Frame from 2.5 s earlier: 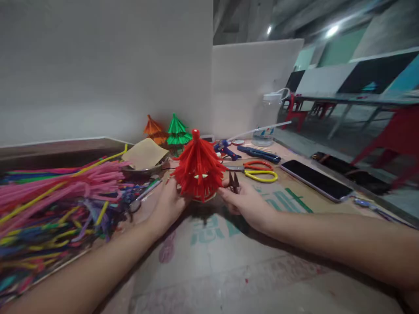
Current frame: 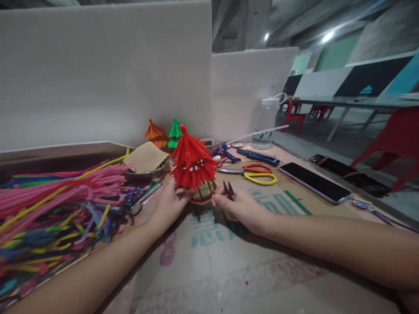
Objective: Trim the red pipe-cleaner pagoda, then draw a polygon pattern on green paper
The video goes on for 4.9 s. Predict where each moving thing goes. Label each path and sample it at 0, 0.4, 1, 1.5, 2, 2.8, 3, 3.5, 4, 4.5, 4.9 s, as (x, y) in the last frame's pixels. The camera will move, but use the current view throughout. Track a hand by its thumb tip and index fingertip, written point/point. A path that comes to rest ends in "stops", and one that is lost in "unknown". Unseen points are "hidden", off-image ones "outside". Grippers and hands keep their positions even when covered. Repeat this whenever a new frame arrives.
red pipe-cleaner pagoda: (194, 166) (192, 165) (201, 172) (194, 165) (195, 165) (199, 167) (195, 166) (197, 166) (201, 169) (200, 169) (194, 165)
small black thread snips: (230, 192) (228, 224) (234, 189) (237, 200) (231, 194) (227, 203) (235, 200) (230, 190) (229, 191) (227, 197) (235, 208)
right hand: (208, 195)/(215, 203) (208, 234)/(214, 237) (211, 196)/(223, 201) (213, 202)/(217, 209) (207, 201)/(213, 200) (204, 208)/(212, 216) (214, 200)/(220, 212) (209, 198)/(214, 192) (204, 199)/(210, 203) (203, 208)/(211, 211) (209, 213)/(216, 217)

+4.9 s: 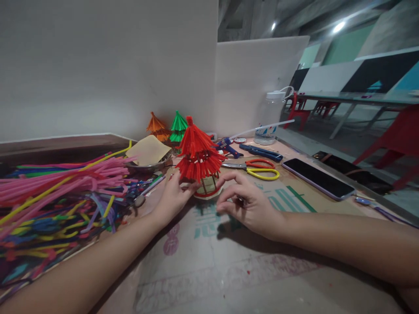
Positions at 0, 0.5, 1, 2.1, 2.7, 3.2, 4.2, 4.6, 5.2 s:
small black thread snips: (239, 201) (234, 184) (237, 174) (231, 178) (233, 177) (232, 186) (238, 174) (224, 172) (231, 177)
left hand: (201, 181)/(196, 174) (202, 179)/(197, 171) (193, 175)/(192, 167) unknown
right hand: (214, 205)/(220, 209) (214, 184)/(219, 192) (218, 177)/(228, 181) (212, 186)/(220, 187) (214, 183)/(214, 184) (212, 196)/(219, 198) (218, 177)/(221, 182) (209, 183)/(213, 179) (210, 190)/(217, 187)

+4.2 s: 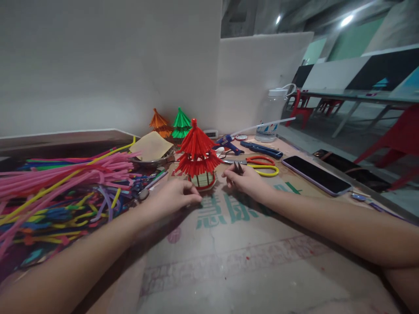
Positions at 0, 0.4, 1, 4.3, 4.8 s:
red pipe-cleaner pagoda: (198, 156) (197, 157) (201, 154) (201, 165) (188, 200)
small black thread snips: (238, 169) (225, 167) (232, 172) (235, 182) (233, 206)
left hand: (201, 198)/(195, 202) (188, 178)/(190, 175) (190, 187)/(198, 187) unknown
right hand: (219, 173)/(222, 177) (211, 178)/(214, 174) (212, 184)/(218, 182) (220, 189)/(218, 192) (223, 189)/(217, 192)

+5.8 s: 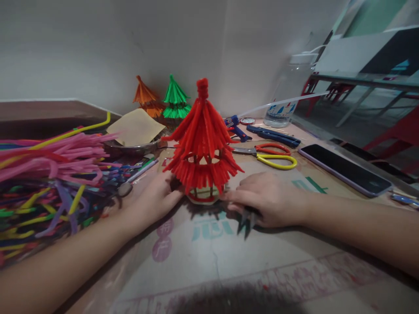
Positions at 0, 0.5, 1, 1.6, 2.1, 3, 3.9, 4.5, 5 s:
red pipe-cleaner pagoda: (203, 148) (202, 147) (191, 139) (190, 146) (189, 147) (193, 148) stops
small black thread snips: (247, 220) (248, 194) (254, 162) (251, 205) (243, 162) (234, 155) (230, 167) (230, 170) (238, 168)
left hand: (186, 184)/(186, 190) (192, 185)/(190, 183) (184, 174)/(185, 169) (187, 170)/(184, 170) (186, 176)/(182, 164) (180, 174)/(184, 172) (180, 175)/(186, 162) (182, 176)/(188, 166) (182, 174)/(184, 167)
right hand: (230, 202)/(226, 200) (228, 193)/(234, 199) (231, 160)/(242, 183) (235, 198)/(243, 228) (240, 144)/(229, 163) (233, 164)/(228, 156) (230, 163)/(223, 180) (232, 167)/(226, 183) (220, 175)/(225, 182)

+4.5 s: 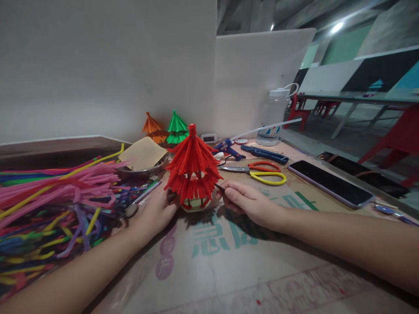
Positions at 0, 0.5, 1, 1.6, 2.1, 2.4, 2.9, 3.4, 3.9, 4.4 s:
red pipe-cleaner pagoda: (193, 170) (192, 169) (196, 170) (193, 169) (196, 171) (200, 177) (196, 172) (189, 169) (192, 168) (195, 167)
small black thread snips: (222, 189) (230, 187) (231, 189) (233, 268) (242, 174) (237, 178) (237, 180) (245, 165) (236, 177) (232, 180)
right hand: (222, 187)/(221, 201) (213, 194)/(220, 200) (211, 195)/(219, 201) (218, 251)/(222, 254) (223, 176)/(234, 181) (220, 181)/(230, 191) (215, 188)/(227, 192) (227, 167)/(234, 177) (219, 182)/(218, 185) (215, 189)/(222, 191)

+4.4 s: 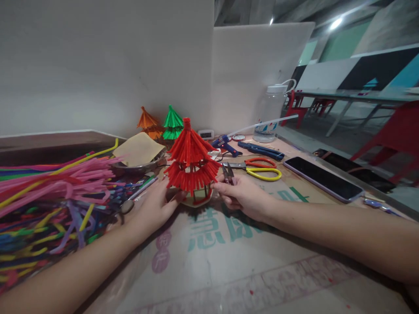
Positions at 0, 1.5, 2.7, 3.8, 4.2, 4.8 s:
small black thread snips: (228, 175) (237, 176) (229, 182) (232, 180) (230, 181) (228, 202)
left hand: (182, 193)/(186, 184) (182, 190)/(186, 175) (184, 191)/(187, 179) (184, 193)/(181, 187) stops
right hand: (211, 184)/(219, 187) (216, 180)/(220, 184) (205, 188)/(216, 189) (210, 179)/(220, 186) (207, 188)/(221, 191) (208, 205)/(214, 212)

